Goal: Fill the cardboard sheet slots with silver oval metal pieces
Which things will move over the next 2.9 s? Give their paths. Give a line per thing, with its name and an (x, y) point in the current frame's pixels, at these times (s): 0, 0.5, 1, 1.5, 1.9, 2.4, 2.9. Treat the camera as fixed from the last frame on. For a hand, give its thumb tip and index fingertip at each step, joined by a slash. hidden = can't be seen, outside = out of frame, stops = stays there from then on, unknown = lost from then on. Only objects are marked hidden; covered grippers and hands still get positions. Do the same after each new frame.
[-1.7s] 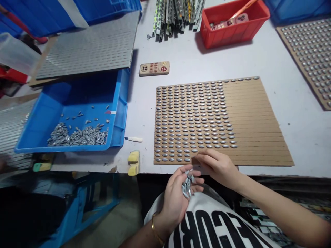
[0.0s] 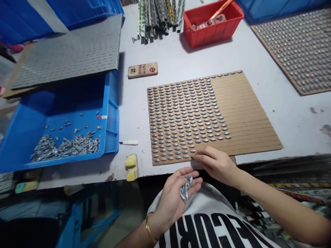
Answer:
handful of silver oval metal pieces: (186, 188) (187, 178) (190, 180) (191, 179) (194, 179) (193, 174) (194, 175)
left hand: (188, 175)/(190, 170) (184, 162)/(193, 160) (194, 169)/(198, 164) (199, 170)/(198, 168) (198, 168)/(201, 164) (194, 165)/(197, 159) (199, 168)/(200, 162)
right hand: (202, 160)/(194, 160) (203, 166)/(193, 159) (217, 158)/(209, 154) (205, 147)/(200, 147) (204, 147)/(200, 149) (202, 148)/(202, 150) (210, 169)/(206, 167)

